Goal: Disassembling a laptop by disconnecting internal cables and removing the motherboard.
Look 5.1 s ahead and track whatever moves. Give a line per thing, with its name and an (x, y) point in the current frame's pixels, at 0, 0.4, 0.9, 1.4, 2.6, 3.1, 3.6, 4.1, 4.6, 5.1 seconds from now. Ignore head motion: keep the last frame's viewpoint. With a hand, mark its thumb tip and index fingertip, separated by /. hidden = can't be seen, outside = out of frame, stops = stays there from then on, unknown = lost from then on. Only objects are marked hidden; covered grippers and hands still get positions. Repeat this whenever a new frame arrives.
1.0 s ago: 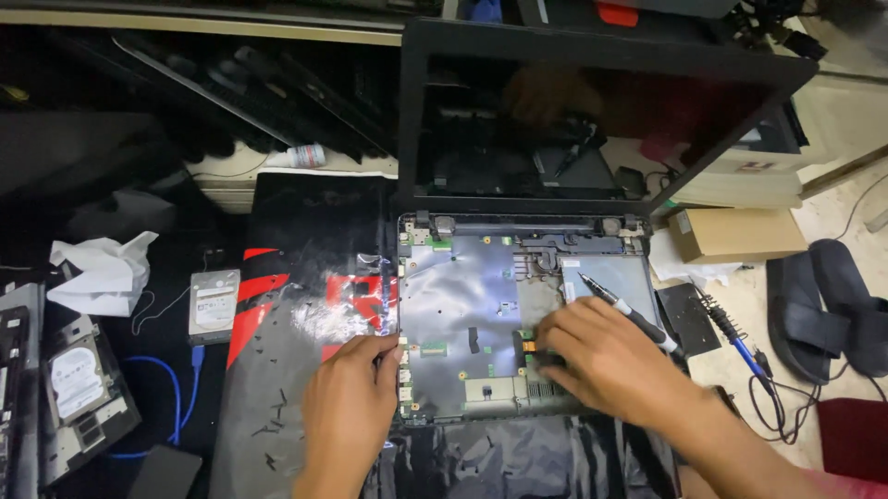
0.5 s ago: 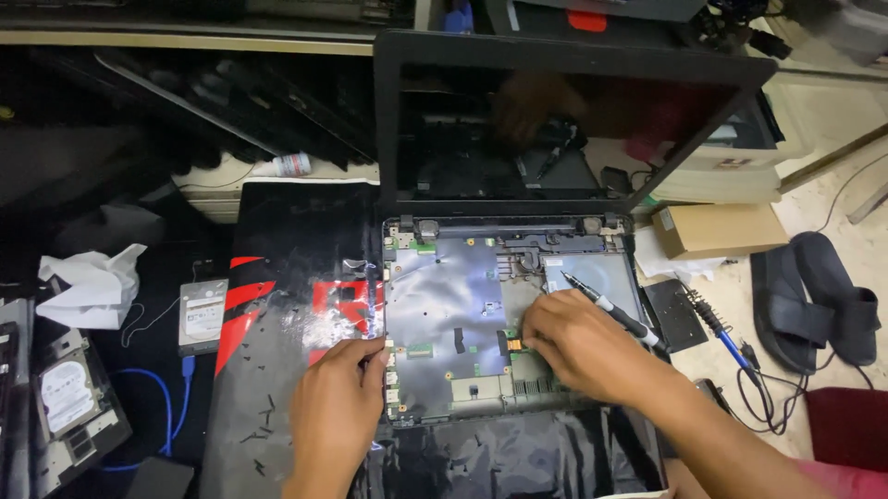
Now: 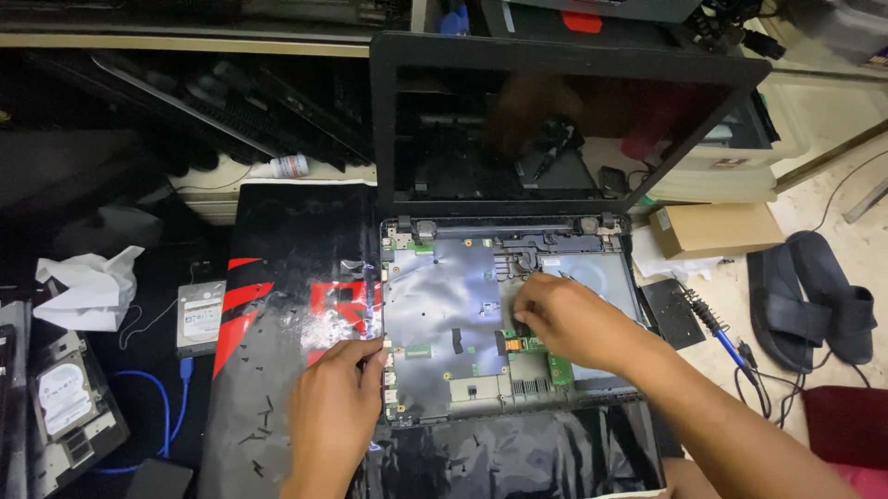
green laptop motherboard with black film and attached small board: (444, 322) (444, 322) (446, 322) (447, 320) (447, 317) (448, 315) (497, 330) (552, 333) (488, 361) (473, 348)
left hand: (378, 359)/(382, 349) (379, 359)/(383, 349) (379, 359)/(382, 349) (380, 357)/(384, 348) (380, 193)/(375, 203) (378, 194)/(372, 200) (383, 199)/(360, 207) (391, 248)/(390, 241) (420, 384)/(441, 376) (418, 380)/(443, 372)
right hand: (528, 316)/(521, 320) (529, 375)/(513, 321) (541, 361)/(521, 326) (503, 314)/(500, 295) (503, 283)/(502, 303) (506, 282)/(501, 301) (553, 300)/(569, 320) (623, 324)/(633, 343) (581, 339)/(576, 347) (592, 419)/(574, 426)

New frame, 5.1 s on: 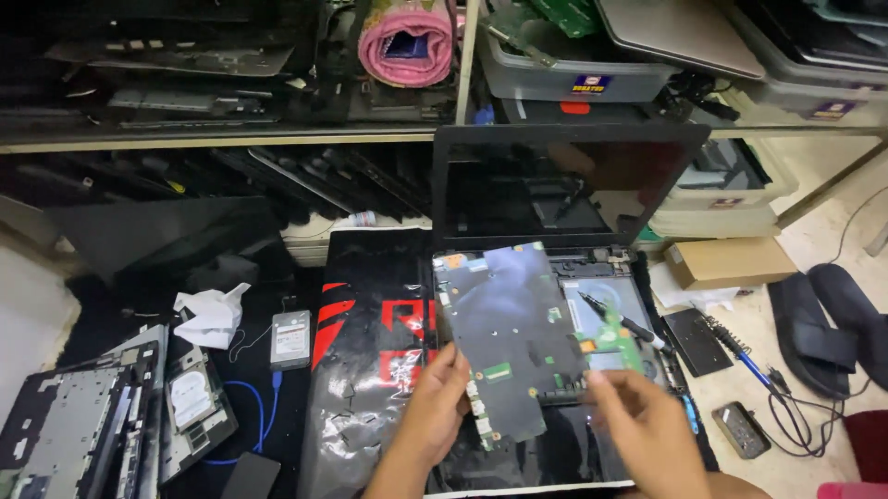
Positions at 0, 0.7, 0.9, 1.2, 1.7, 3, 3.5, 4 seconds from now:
green laptop motherboard with black film and attached small board: (506, 333) (556, 284) (554, 280) (534, 280) (471, 331) hidden (426, 335) (472, 328)
light blue toothbrush: (688, 408) (688, 408) (688, 408) (688, 408) (688, 408) (688, 408) (669, 359) (764, 325)
left hand: (467, 354)/(485, 350) (420, 323)/(428, 307) (390, 317)/(403, 306) (445, 340)/(465, 323) (419, 364)/(441, 401) unknown
right hand: (598, 374)/(587, 385) (608, 309)/(616, 292) (602, 294)/(613, 291) (578, 313)/(580, 296) (508, 392)/(490, 376) (725, 326)/(734, 317) (665, 380)/(674, 389) (752, 357)/(756, 351)

